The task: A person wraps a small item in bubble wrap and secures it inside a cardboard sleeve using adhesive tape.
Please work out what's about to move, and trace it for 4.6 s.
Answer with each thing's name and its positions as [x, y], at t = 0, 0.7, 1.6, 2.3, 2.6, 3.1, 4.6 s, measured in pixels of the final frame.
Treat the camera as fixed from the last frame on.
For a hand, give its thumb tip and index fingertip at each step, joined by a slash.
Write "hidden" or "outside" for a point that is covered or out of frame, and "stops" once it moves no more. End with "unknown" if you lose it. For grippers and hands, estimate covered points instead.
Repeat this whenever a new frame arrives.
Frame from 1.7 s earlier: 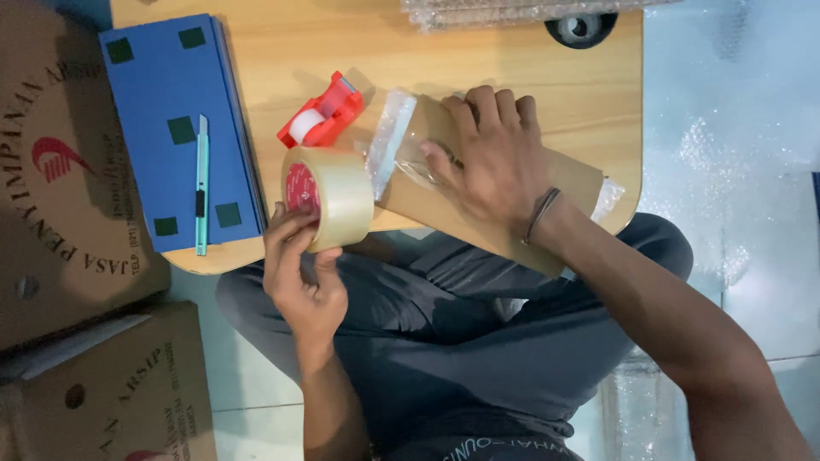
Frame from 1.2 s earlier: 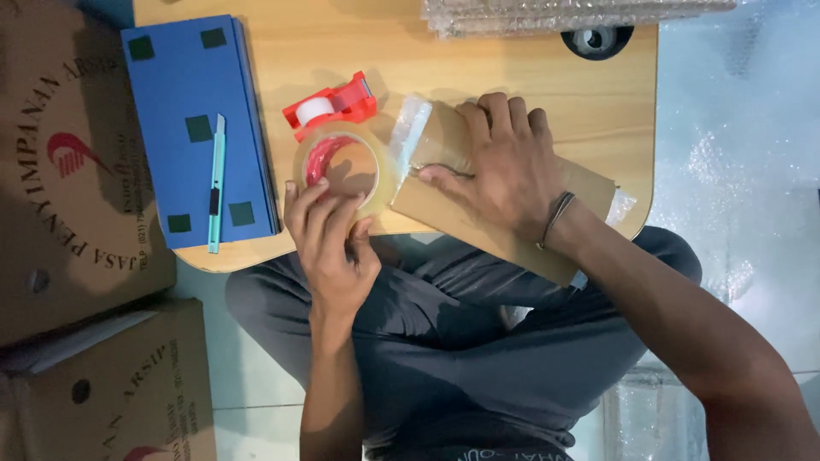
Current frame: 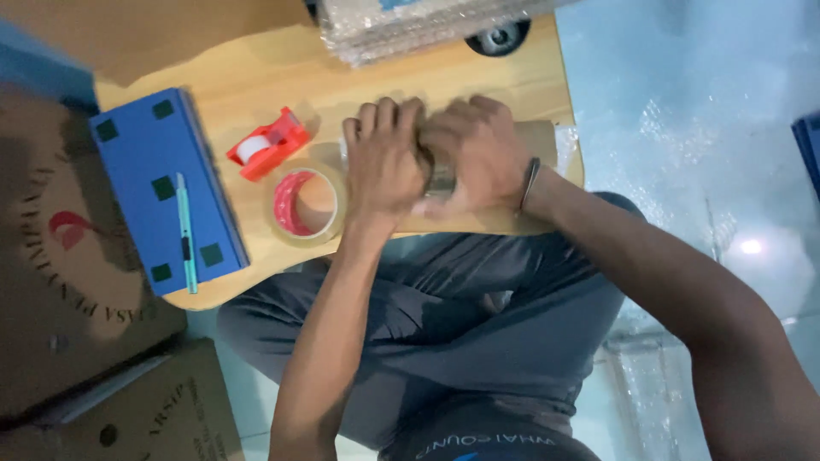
left hand: [417, 139]/[416, 99] [441, 121]/[414, 109] [437, 116]/[420, 111] [444, 114]/[426, 117] [444, 118]/[429, 114] [450, 126]/[440, 126] [266, 165]/[252, 124]
right hand: [403, 200]/[426, 137] [439, 136]/[484, 117] [471, 134]/[473, 109] [448, 156]/[456, 108] [447, 161]/[456, 110] [443, 169]/[458, 118] [455, 175]/[437, 147]

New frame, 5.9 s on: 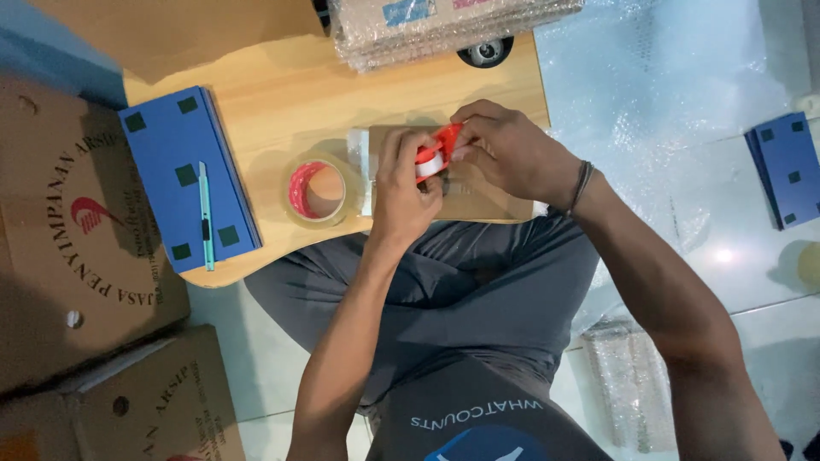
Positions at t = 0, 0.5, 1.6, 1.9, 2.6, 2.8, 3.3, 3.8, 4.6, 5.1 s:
clear packing tape roll: [319, 190] [319, 190] [319, 190] [319, 190] [319, 190] [319, 190] [319, 190] [319, 190] [327, 143] [369, 118]
red tape dispenser: [433, 154] [438, 156] [426, 183] [416, 189] [415, 198] [413, 200] [409, 200] [409, 211] [423, 213] [437, 215]
cardboard sleeve with bubble-wrapped item: [451, 174] [451, 174] [436, 175] [443, 173] [447, 171] [448, 176] [435, 176] [448, 181] [476, 163] [516, 154]
left hand: [428, 173]/[433, 140] [430, 182]/[426, 145] [432, 204]/[410, 177] [421, 209]/[404, 177] [424, 214]/[405, 186] [419, 216]/[400, 185] [417, 215]/[399, 185] [415, 221]/[399, 197] [431, 224]/[419, 202] [439, 232]/[444, 194]
right hand: [458, 155]/[464, 149] [538, 112]/[526, 108] [459, 133]/[489, 127] [465, 139]/[492, 126] [473, 142]/[488, 103] [477, 135]/[485, 105] [457, 171]/[489, 140] [469, 202]/[491, 153] [502, 178]/[504, 152] [559, 170]/[557, 147]

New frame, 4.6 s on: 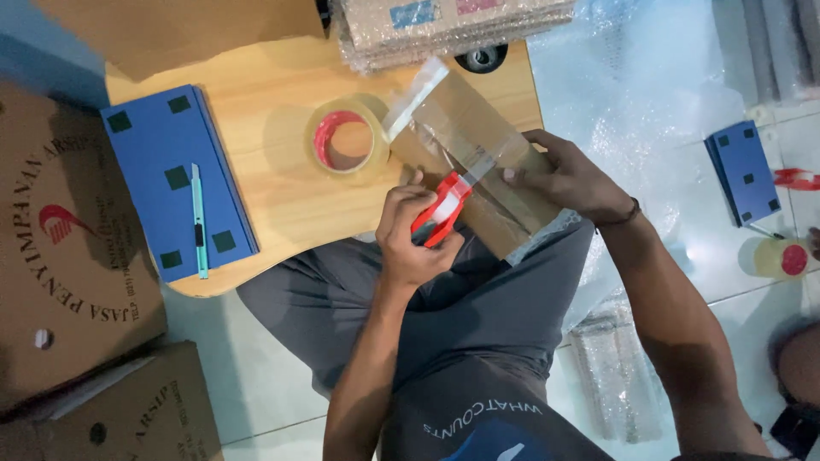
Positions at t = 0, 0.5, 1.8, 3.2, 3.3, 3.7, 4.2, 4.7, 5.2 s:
clear packing tape roll: [347, 140] [389, 114] [408, 93] stops
red tape dispenser: [441, 210] [456, 211] hidden [506, 228] [501, 253] [527, 228] [528, 212] [484, 204] [471, 209]
cardboard sleeve with bubble-wrapped item: [482, 161] [523, 152] [473, 193] [441, 250] [445, 245] [450, 239] [453, 236] [483, 215] [492, 240]
left hand: [447, 221]/[437, 199] [456, 228]/[464, 190] [490, 205]/[461, 228] [401, 298]/[399, 278] [394, 308]/[395, 286] [410, 356]/[413, 308] [523, 235]/[533, 190] [480, 218]/[476, 193] [458, 200]/[479, 189]
right hand: [510, 175]/[509, 151] [567, 166]/[562, 145] [553, 242]/[561, 190] [514, 290]/[507, 235] [517, 287]/[507, 215] [506, 274]/[523, 189] [511, 263]/[528, 181] [509, 250]/[514, 195] [519, 238]/[502, 208]

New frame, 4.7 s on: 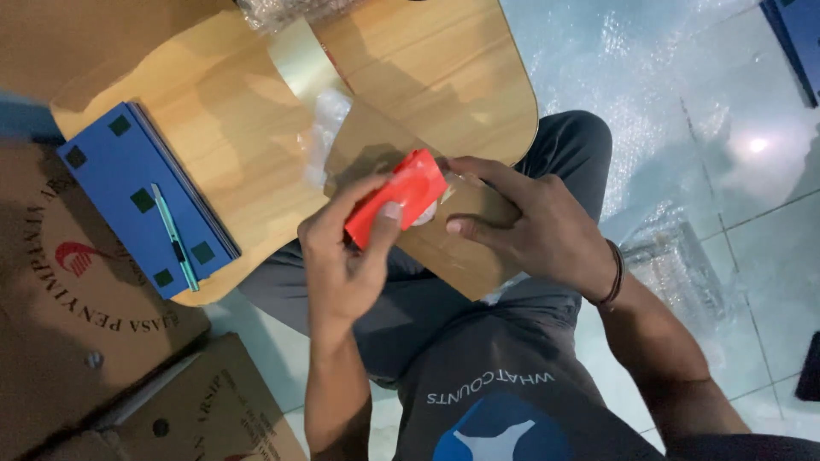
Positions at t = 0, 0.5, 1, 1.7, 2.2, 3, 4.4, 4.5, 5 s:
red tape dispenser: [398, 199] [395, 201] [396, 169] [411, 169] [425, 146] [429, 135] [428, 170] [431, 187] [432, 256]
cardboard sleeve with bubble-wrapped item: [420, 200] [432, 228] [448, 253] [441, 255] [436, 245] [436, 252] [441, 232] [444, 229] [435, 220]
left hand: [395, 217]/[388, 186] [375, 195]/[402, 175] [393, 187]/[398, 172] [421, 175]/[408, 150] [480, 151]/[421, 146] [489, 90]/[392, 143] [450, 170]/[422, 142] [446, 193]/[427, 157] [439, 282]/[419, 261]
right hand: [453, 236]/[456, 167] [462, 220]/[439, 188] [472, 221]/[452, 197] [464, 231]/[462, 202] [460, 227]/[454, 201] [460, 235]/[450, 202] [467, 221]/[463, 189] [470, 219]/[467, 188] [482, 219]/[472, 198]

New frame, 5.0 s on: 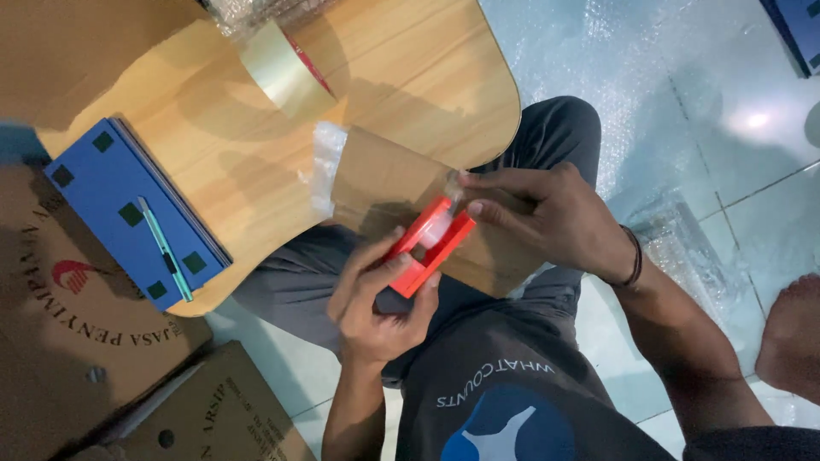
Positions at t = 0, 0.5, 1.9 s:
red tape dispenser: [427, 246] [433, 231] [233, 390]
cardboard sleeve with bubble-wrapped item: [429, 210] [437, 205] [446, 206]
left hand: [436, 272]/[413, 251] [430, 264]/[408, 217] [297, 426]/[230, 360]
right hand: [476, 205]/[465, 184] [482, 221]/[473, 184] [508, 256]/[496, 216]

